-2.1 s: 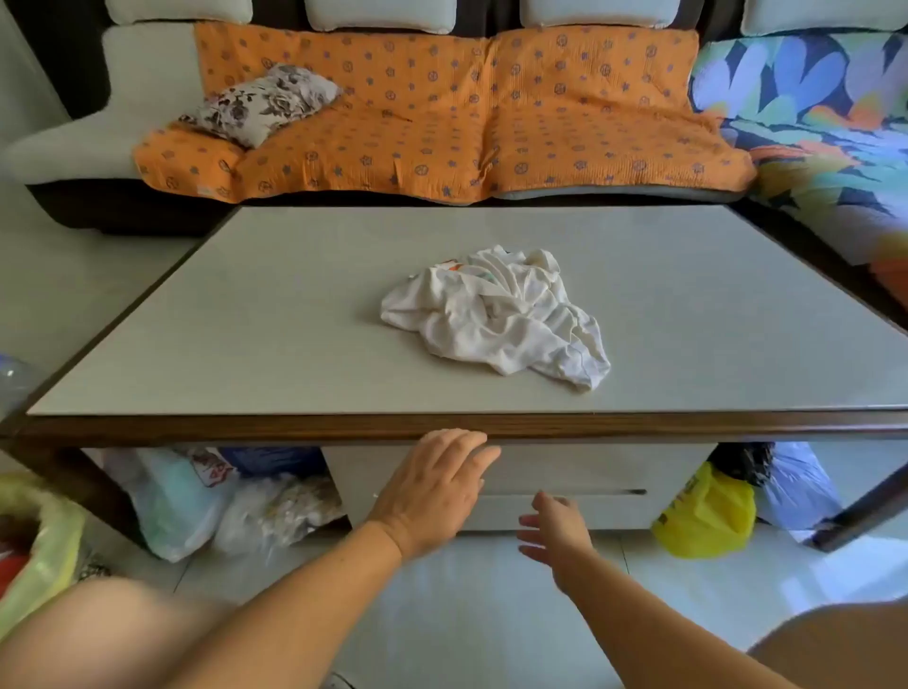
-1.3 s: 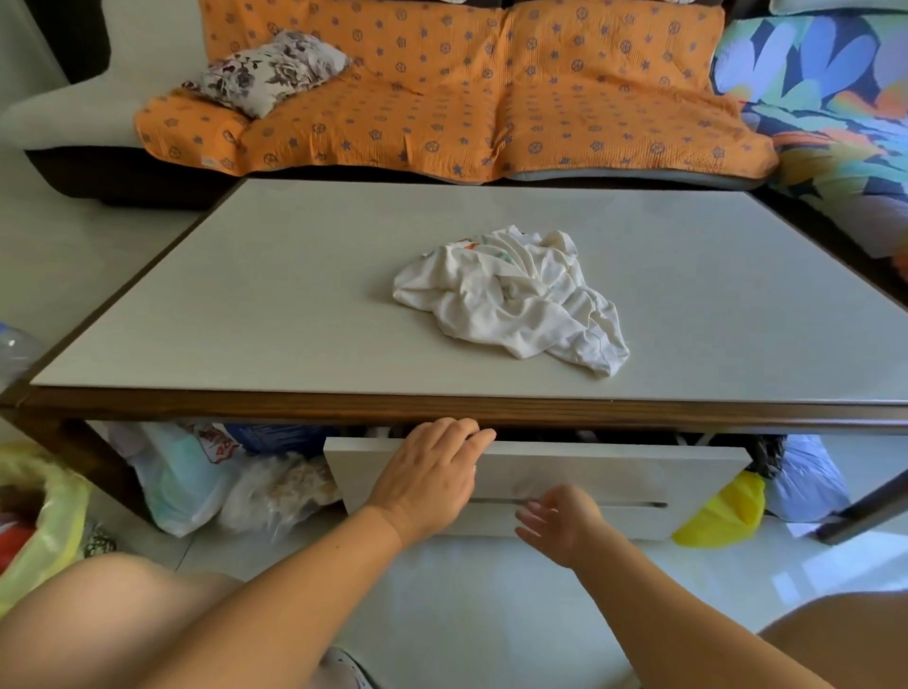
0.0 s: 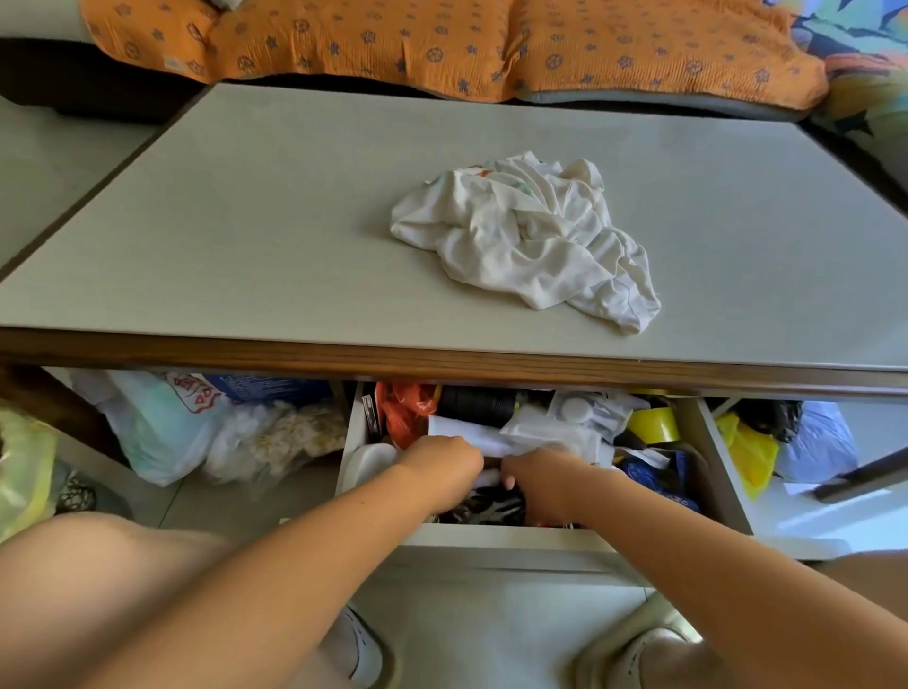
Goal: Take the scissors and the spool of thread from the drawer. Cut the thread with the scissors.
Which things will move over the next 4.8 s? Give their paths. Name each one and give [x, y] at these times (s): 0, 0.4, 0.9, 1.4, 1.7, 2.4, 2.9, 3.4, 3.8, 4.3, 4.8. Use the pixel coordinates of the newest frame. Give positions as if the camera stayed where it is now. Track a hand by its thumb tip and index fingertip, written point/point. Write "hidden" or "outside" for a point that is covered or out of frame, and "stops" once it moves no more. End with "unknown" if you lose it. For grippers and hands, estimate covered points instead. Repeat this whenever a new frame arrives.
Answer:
black-handled scissors: hidden [572, 502] [593, 308] [504, 280] [501, 264] stops
spool of white thread: [485, 479] [480, 493] [500, 355] [493, 240] [504, 221] [509, 200] [536, 207] [492, 214] [468, 211] [431, 210] [472, 203]
left hand: [478, 478]/[457, 487] [493, 487]/[460, 489] [511, 358]/[499, 377] [505, 234]/[507, 238] [517, 217]/[514, 220] [522, 200]/[525, 186] [542, 204]/[546, 200] [505, 198]/[514, 196] [489, 177]/[485, 185] [449, 173]/[446, 186] [501, 171]/[503, 184]
right hand: [533, 507]/[516, 489] [601, 500]/[568, 474] [610, 331]/[609, 303] [494, 282]/[506, 272] [528, 202]/[515, 206] [537, 185]/[531, 195] [582, 177]/[571, 185] [583, 177]/[574, 183] [602, 182]/[591, 193] [628, 214]/[615, 226] [510, 202]/[491, 179]

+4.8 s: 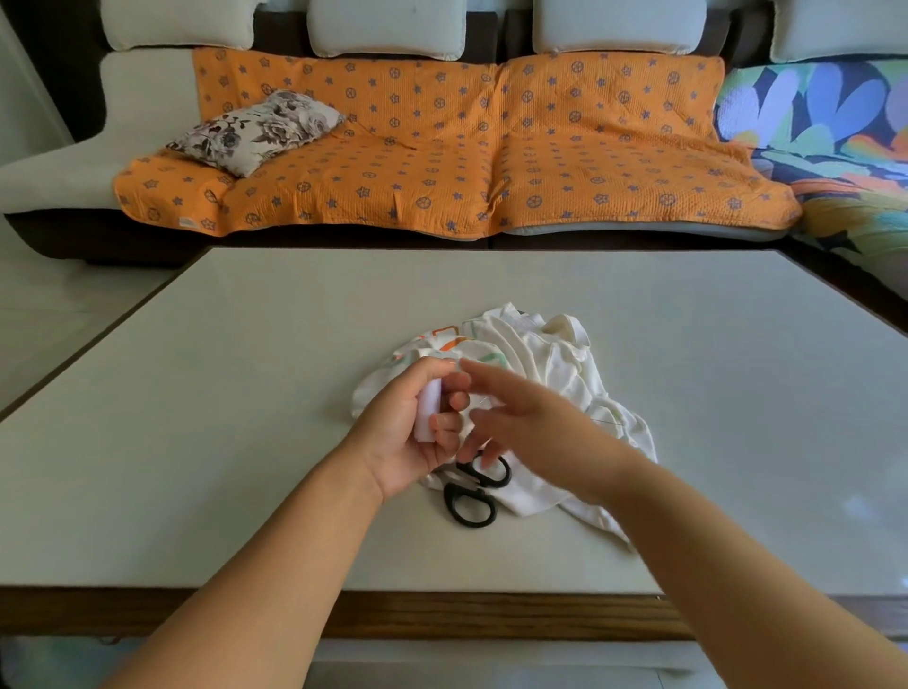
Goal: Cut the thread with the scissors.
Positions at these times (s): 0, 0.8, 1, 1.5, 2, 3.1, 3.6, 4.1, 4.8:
spool of white thread: [428, 408] [409, 402] [419, 404] [391, 400] [417, 416] [386, 409] [363, 404] [377, 403] [365, 401]
left hand: [461, 370]/[463, 385] [440, 360]/[434, 381] [450, 360]/[441, 383] [418, 361]/[405, 380] [451, 372]/[439, 393] [409, 356]/[405, 379] [384, 351]/[375, 373] [405, 353]/[395, 376] [387, 358]/[399, 363]
right hand: [473, 405]/[451, 377] [517, 382]/[499, 340] [463, 418]/[438, 408] [579, 396]/[577, 379] [490, 417]/[470, 422] [528, 393]/[509, 407] [570, 400]/[555, 403] [484, 395]/[472, 405] [488, 478]/[507, 482]

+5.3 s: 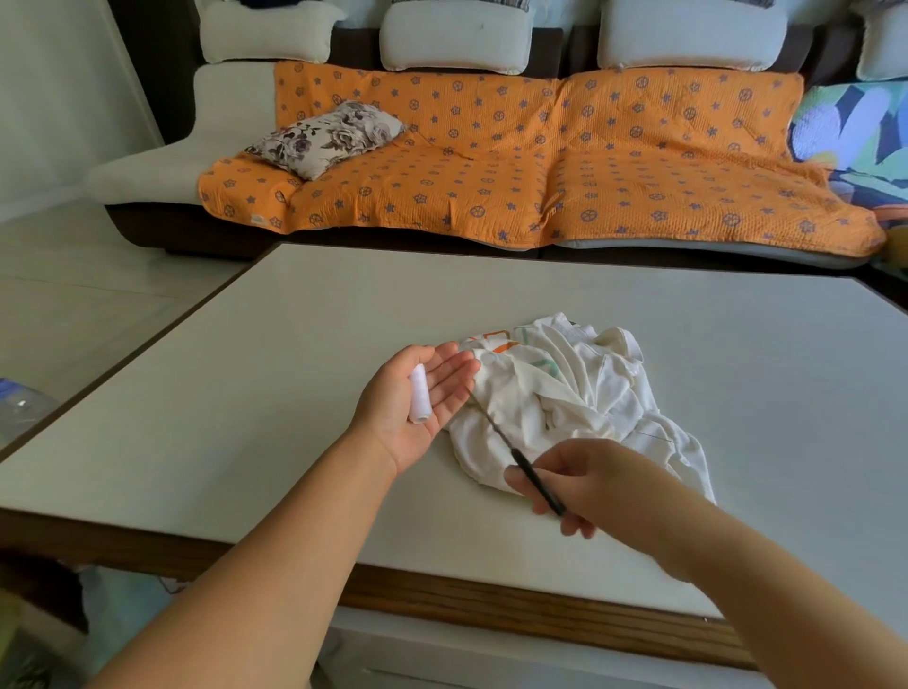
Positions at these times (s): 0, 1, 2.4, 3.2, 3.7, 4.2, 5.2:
white table drawer: [532, 668] [532, 668] [532, 668] [532, 668] [532, 668] [532, 668] outside
black-handled scissors: [518, 457] [494, 435] [511, 481] [492, 488] [565, 503] outside outside
spool of white thread: [418, 392] [425, 394] [443, 408] [416, 417] [377, 449] [372, 493] [388, 618]
length of white thread: hidden [459, 376] [564, 389] hidden hidden hidden hidden
left hand: [439, 352]/[460, 349] [439, 352]/[459, 352] [471, 362]/[481, 376] [424, 389]/[452, 376] [400, 409]/[422, 397] [406, 450]/[431, 437] [424, 609]/[453, 599]
right hand: [499, 470]/[528, 503] [486, 451]/[495, 476] [578, 386]/[567, 391] [484, 488]/[493, 462] [565, 516]/[536, 502] outside outside

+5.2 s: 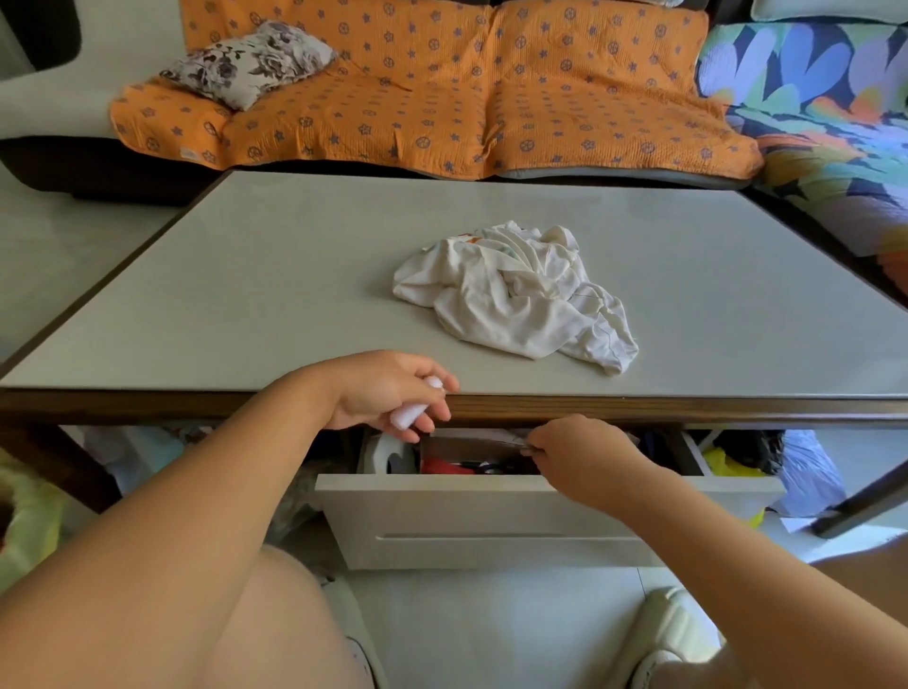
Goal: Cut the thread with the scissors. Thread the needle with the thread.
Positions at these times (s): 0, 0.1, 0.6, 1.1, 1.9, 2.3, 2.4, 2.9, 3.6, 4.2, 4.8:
white table drawer: [536, 528] [537, 533] [532, 571] [524, 555] [519, 482] stops
black-handled scissors: [531, 450] [526, 461] [509, 496] [509, 496] hidden hidden hidden hidden hidden hidden hidden
spool of white thread: [416, 405] [417, 427] [457, 517] hidden hidden hidden hidden hidden hidden hidden hidden
sewing needle: hidden hidden hidden hidden hidden [558, 286] [558, 286] [561, 267] [547, 250] [538, 251] [528, 234]
left hand: [441, 396]/[458, 393] [447, 429]/[463, 423] [481, 475]/[497, 460] [486, 351]/[504, 355] [520, 272]/[529, 260] [529, 285]/[522, 277] [527, 291]/[514, 287] [559, 275]/[555, 267] [531, 261]/[539, 263] [539, 245]/[540, 250] [522, 235]/[532, 235]
right hand: [540, 443]/[535, 455] [537, 459]/[530, 466] [546, 448]/[529, 451] [532, 567]/[508, 442] [619, 271]/[616, 282] [585, 291]/[587, 295] [590, 288]/[591, 296] [564, 267]/[564, 272] [555, 252]/[547, 241] [542, 242]/[540, 237] [539, 228]/[532, 233]

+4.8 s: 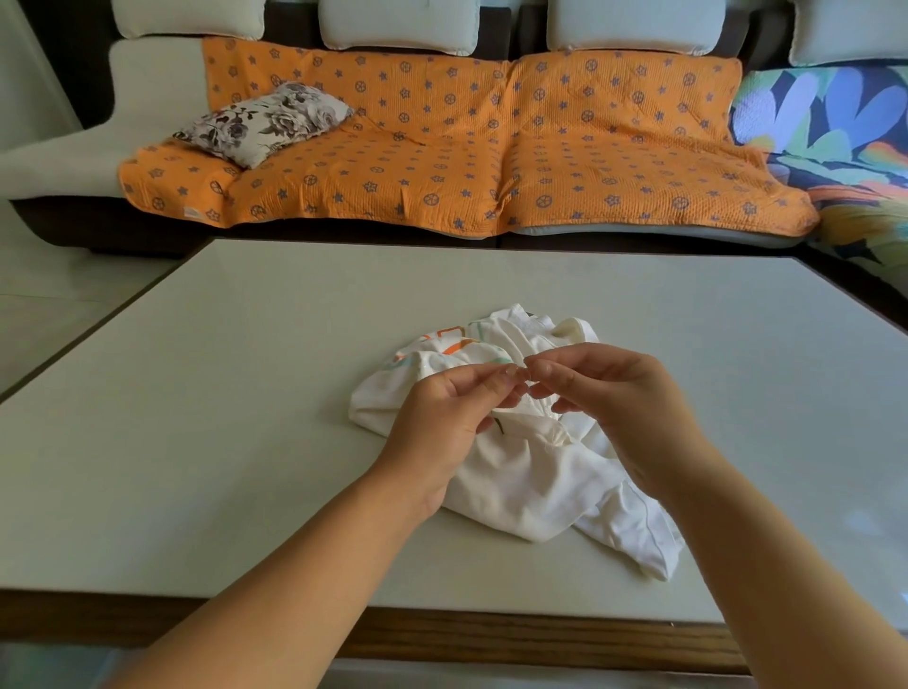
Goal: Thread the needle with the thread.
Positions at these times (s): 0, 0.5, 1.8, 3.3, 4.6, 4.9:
sewing needle: [522, 369] [547, 386] [502, 421] [549, 372] [518, 402] [513, 404]
length of white thread: [528, 368] [552, 357] [582, 360] [543, 360] [522, 398] [517, 400]
left hand: [514, 371]/[527, 372] [539, 392]/[559, 397] [495, 416]/[512, 422] [541, 375]/[552, 376] [516, 408]/[533, 387] [508, 408]/[527, 396]
right hand: [538, 367]/[527, 371] [561, 342]/[561, 358] [646, 318]/[642, 322] [543, 349]/[539, 365] [524, 397]/[517, 405] [518, 401]/[520, 411]

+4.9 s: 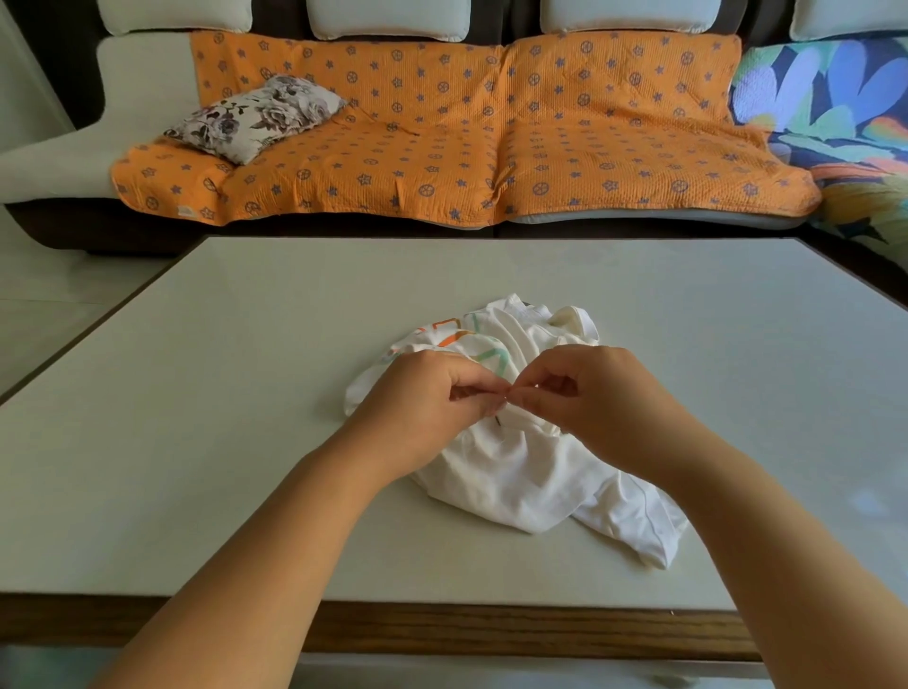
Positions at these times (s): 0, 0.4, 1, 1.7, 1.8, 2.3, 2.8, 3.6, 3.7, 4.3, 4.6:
sewing needle: [506, 395] [504, 385] [486, 370] [482, 369] [482, 368] [481, 369] [481, 370] hidden hidden hidden hidden
length of white thread: [511, 391] [514, 364] [506, 382] [506, 375] [506, 374] [509, 369] [496, 383] [514, 381] [520, 377] [510, 389] [508, 389]
left hand: [502, 399]/[521, 387] [496, 384]/[506, 388] [476, 368]/[487, 374] [472, 369]/[482, 373] [472, 369]/[482, 374] [472, 373]/[479, 378] [470, 371]/[479, 377] [485, 407]/[503, 399] [488, 416]/[514, 405] [508, 395]/[513, 412] [499, 385]/[509, 402]
right hand: [512, 391]/[513, 402] [531, 334]/[516, 366] [534, 395]/[528, 405] [534, 370]/[531, 386] [535, 369]/[533, 385] [545, 359]/[536, 376] [516, 378]/[503, 404] [542, 355]/[527, 376] [542, 355]/[526, 376] [524, 361]/[516, 387] [519, 371]/[515, 395]

